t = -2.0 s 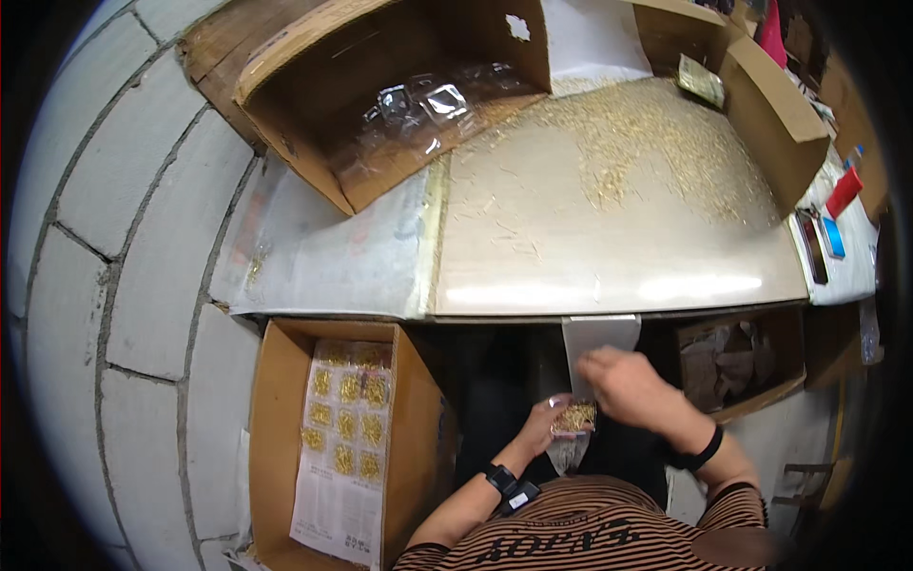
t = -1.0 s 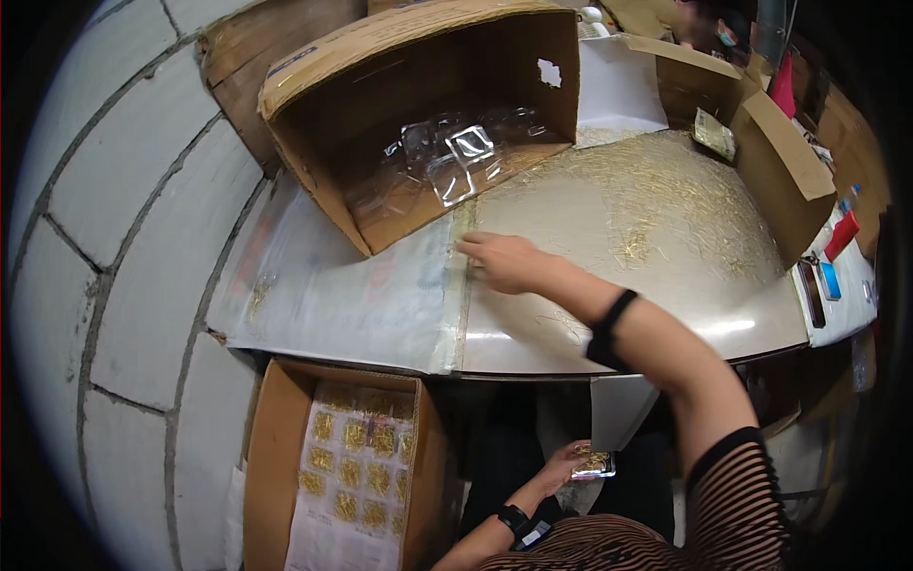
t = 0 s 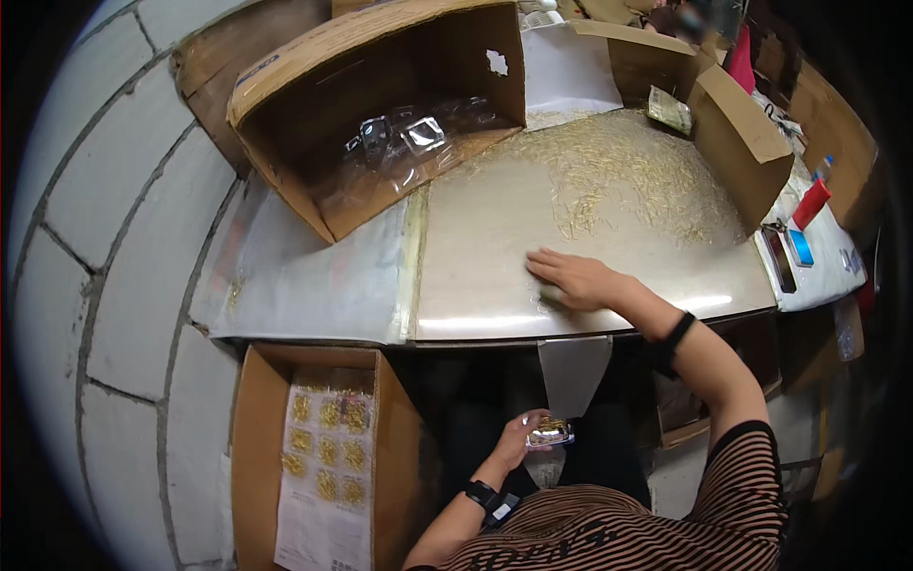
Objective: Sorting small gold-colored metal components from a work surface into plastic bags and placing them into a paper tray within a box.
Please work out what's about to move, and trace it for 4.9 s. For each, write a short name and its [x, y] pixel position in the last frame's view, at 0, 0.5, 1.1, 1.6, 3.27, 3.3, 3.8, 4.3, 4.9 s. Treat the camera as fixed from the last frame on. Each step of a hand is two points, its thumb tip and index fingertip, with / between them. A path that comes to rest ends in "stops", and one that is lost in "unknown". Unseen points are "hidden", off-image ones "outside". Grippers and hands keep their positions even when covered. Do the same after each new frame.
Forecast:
left hand: [537, 415]/[548, 413] [540, 396]/[557, 397] [527, 418]/[545, 424] [529, 413]/[549, 418] [516, 409]/[534, 410] [511, 409]/[529, 411] [530, 421]/[527, 415] [530, 408]/[545, 406] [539, 407]/[544, 402]
right hand: [541, 288]/[526, 258] [558, 357]/[550, 327] [596, 432]/[592, 415] [581, 423]/[581, 419] [578, 409]/[576, 405] [580, 408]/[577, 404] [576, 414]/[573, 407] [575, 412]/[579, 401] [576, 429]/[573, 413]

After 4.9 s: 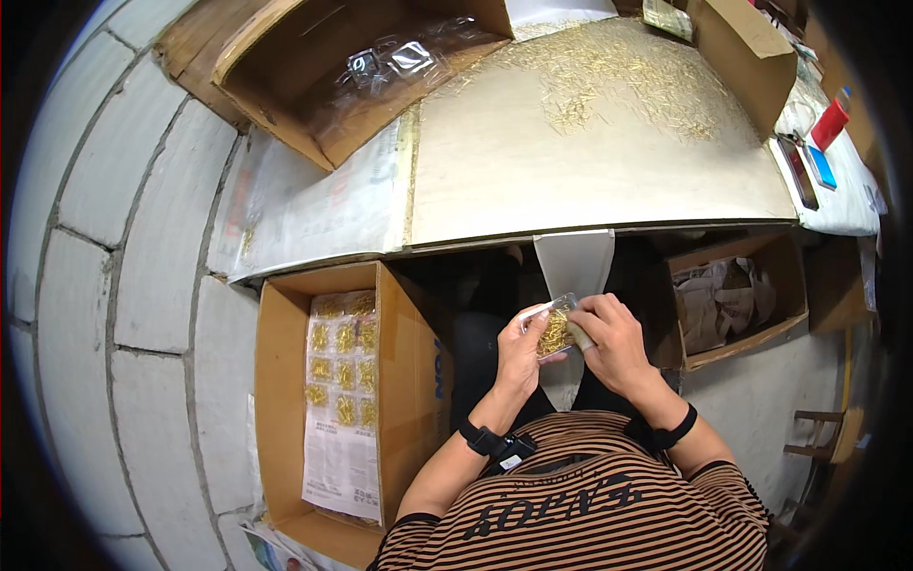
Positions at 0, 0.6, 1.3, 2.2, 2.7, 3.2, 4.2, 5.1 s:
clear plastic blister tray: [555, 328] [552, 325] [505, 360] [575, 342] [559, 351] [538, 344] [499, 345] [412, 441]
left hand: [543, 311]/[550, 308] [538, 311]/[544, 302] [486, 346]/[499, 345] [556, 315]/[576, 321] [538, 327]/[559, 335] [521, 327]/[534, 322] [461, 332]/[491, 320] [395, 447]/[397, 447]
right hand: [581, 333]/[575, 315] [584, 316]/[576, 284] [685, 145]/[693, 128] [576, 245]/[567, 215] [622, 346]/[613, 329] [555, 376]/[544, 342] [558, 331]/[561, 314] [549, 334]/[535, 313]

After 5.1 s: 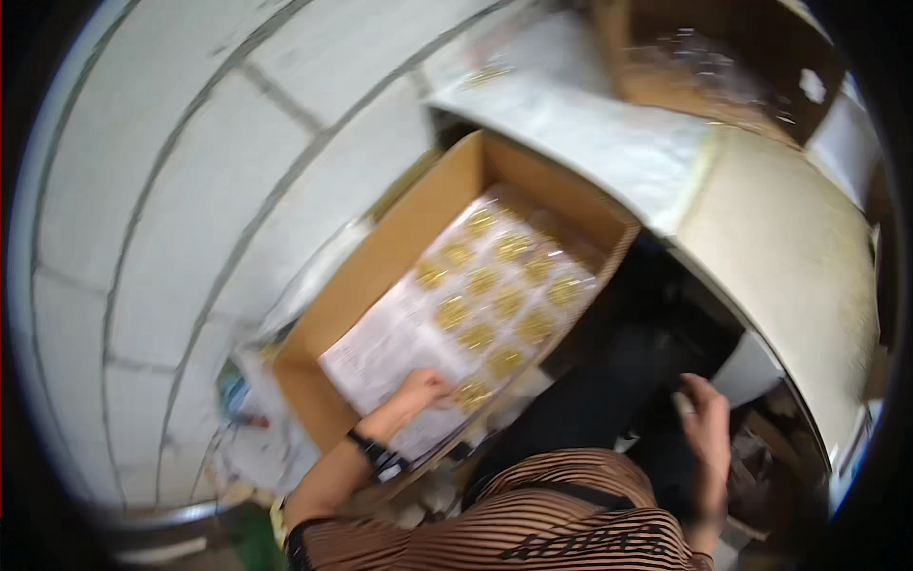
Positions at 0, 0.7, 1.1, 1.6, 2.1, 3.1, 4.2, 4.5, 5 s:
clear plastic blister tray: hidden [642, 74] [655, 82] [665, 361] [665, 406] [648, 407] [655, 421] [680, 399] [684, 401]
bunch of small gold metal pins: hidden [787, 249] [788, 318] [771, 308] [730, 382] hidden hidden hidden hidden
left hand: [450, 387]/[451, 388] [674, 93]/[658, 96] [680, 115]/[675, 113] [657, 339]/[669, 333] [671, 372]/[678, 388] [653, 381]/[661, 391] [669, 395]/[668, 407] [680, 364]/[687, 379] [686, 374]/[694, 379]
right hand: [682, 399]/[685, 375] [777, 268]/[786, 241] [814, 333]/[819, 311] [790, 307]/[797, 289] [751, 370]/[761, 333] [787, 314]/[803, 296] [697, 440]/[712, 415] [670, 428]/[697, 397] [719, 419]/[735, 395]

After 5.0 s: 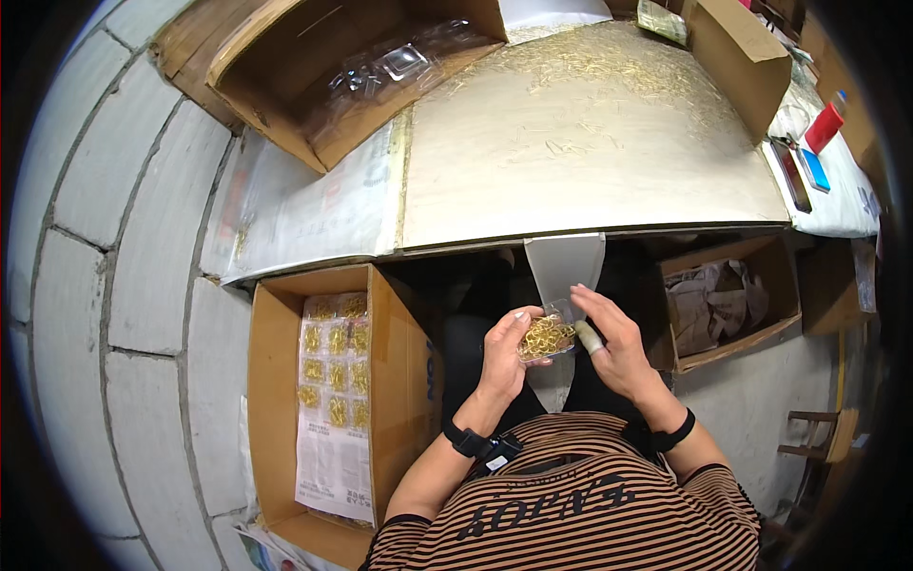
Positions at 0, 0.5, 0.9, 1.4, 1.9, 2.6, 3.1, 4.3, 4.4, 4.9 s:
left hand: [524, 315]/[541, 311] [521, 319]/[537, 309] [505, 310]/[532, 307] [527, 320]/[543, 314] [513, 313]/[531, 309] [525, 319]/[536, 310] [513, 315]/[532, 307] [548, 349]/[541, 308] [554, 356]/[543, 304] [541, 336]/[537, 306]
right hand: [584, 327]/[576, 297] [540, 360]/[535, 313] [551, 355]/[541, 320] [558, 304]/[547, 298] [548, 348]/[537, 307] [557, 344]/[537, 304] [538, 366]/[525, 325] [566, 348]/[571, 308] [568, 339]/[572, 303] [577, 331]/[582, 295]

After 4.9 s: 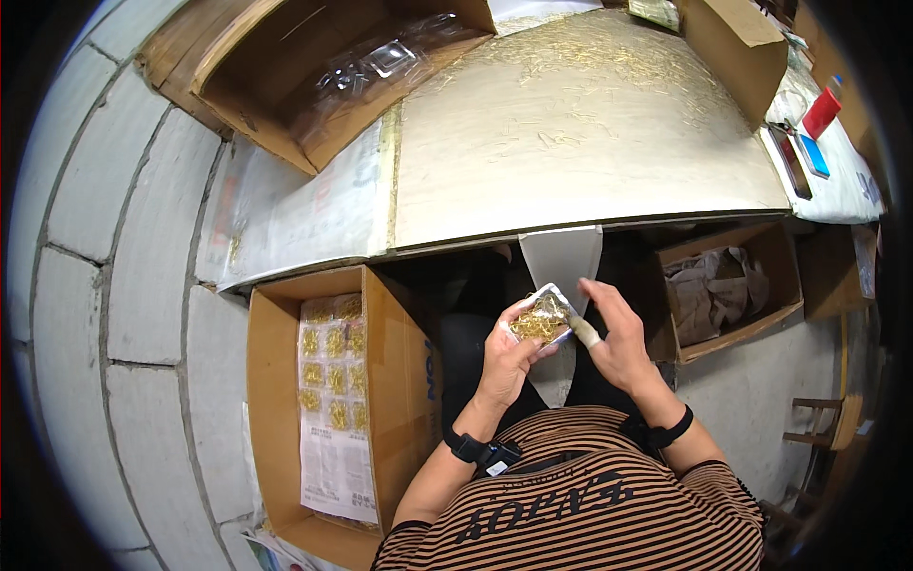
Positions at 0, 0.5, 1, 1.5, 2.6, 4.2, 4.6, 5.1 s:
clear plastic blister tray: [542, 318] [540, 322] [537, 327] [538, 325] [517, 348] [552, 357] [554, 349] [540, 335]
left hand: [540, 333]/[536, 302] [510, 310]/[530, 302] [515, 308]/[533, 302] [512, 307]/[530, 301] [493, 330]/[515, 328] [533, 326]/[555, 335] [531, 319]/[556, 323] [514, 312]/[538, 308]
right hand: [577, 326]/[581, 290] [540, 366]/[530, 329] [545, 332]/[539, 294] [586, 308]/[582, 270] [523, 158]/[530, 127] [584, 346]/[571, 324] [578, 341]/[568, 326] [563, 351]/[543, 327]

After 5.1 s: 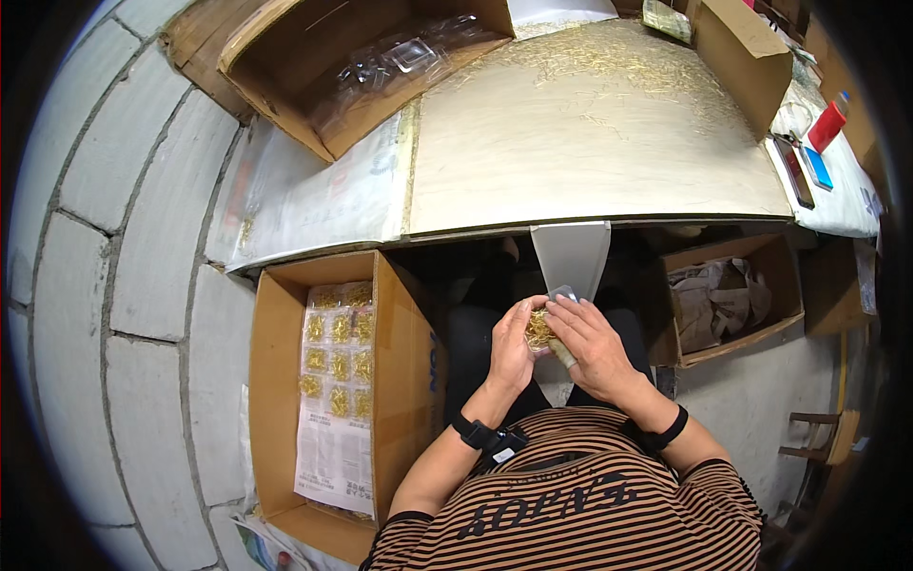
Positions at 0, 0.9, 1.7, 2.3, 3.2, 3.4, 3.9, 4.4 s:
clear plastic blister tray: [546, 325] [543, 320] [538, 325] [558, 318] [533, 319] [533, 317] [531, 317] [465, 374]
left hand: [522, 302]/[545, 300] [515, 305]/[535, 299] [519, 308]/[537, 303] [533, 298]/[552, 295] [518, 308]/[525, 296] [517, 305]/[529, 294] [486, 291]/[532, 282] [410, 306]/[455, 276]
right hand: [569, 343]/[550, 317] [587, 316]/[583, 308] [555, 350]/[555, 342] [568, 336]/[573, 328] [549, 352]/[536, 319] [555, 341]/[543, 309] [518, 302]/[502, 247] [436, 346]/[409, 291]

